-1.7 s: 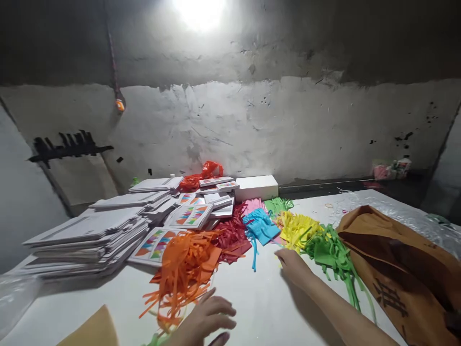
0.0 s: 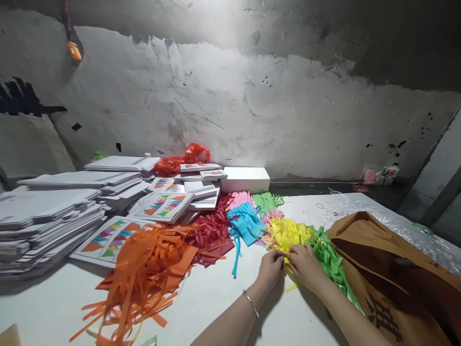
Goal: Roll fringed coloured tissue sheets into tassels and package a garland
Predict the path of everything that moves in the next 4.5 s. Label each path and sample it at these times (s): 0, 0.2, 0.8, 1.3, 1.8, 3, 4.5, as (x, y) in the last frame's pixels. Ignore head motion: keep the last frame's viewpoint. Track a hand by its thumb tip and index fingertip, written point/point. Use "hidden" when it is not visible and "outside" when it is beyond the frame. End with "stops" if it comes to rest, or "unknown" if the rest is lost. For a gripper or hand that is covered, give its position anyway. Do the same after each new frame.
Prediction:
yellow fringed tissue sheet: hidden hidden hidden hidden hidden (288, 247) outside
right hand: (285, 262)/(288, 259) (284, 259)/(288, 259) (287, 253)/(290, 251) (287, 256)/(292, 256) (287, 258)/(292, 260) (285, 266)/(287, 264) outside

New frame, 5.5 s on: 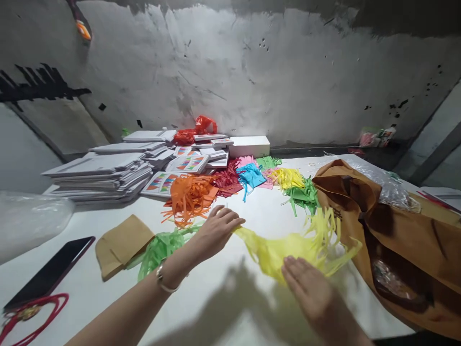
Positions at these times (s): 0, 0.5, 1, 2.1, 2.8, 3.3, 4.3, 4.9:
yellow fringed tissue sheet: (288, 252) (258, 282) (260, 281) (268, 286) (266, 284) (261, 283) (263, 285) (259, 288)
left hand: (228, 233)/(245, 226) (245, 314)/(250, 306) (257, 323)/(261, 307) (246, 311)/(255, 311) (244, 279)/(247, 284) (244, 277)/(247, 282) (247, 282)/(246, 293) (250, 292)/(252, 293)
right hand: (303, 280)/(283, 267) (268, 312)/(265, 289) (277, 311)/(267, 307) unknown

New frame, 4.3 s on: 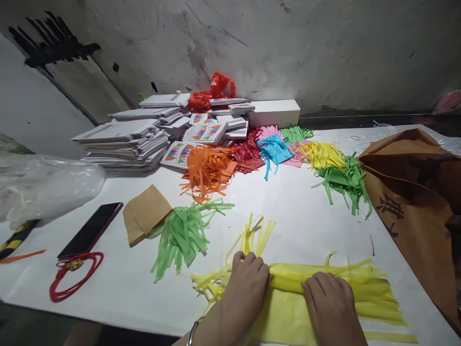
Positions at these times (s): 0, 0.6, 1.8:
yellow fringed tissue sheet: (287, 279) (283, 284) (277, 283)
left hand: (268, 271)/(266, 282) (271, 282)/(275, 286) (273, 284)/(272, 291)
right hand: (309, 283)/(306, 292) (290, 286)/(283, 289) (287, 289)/(279, 293)

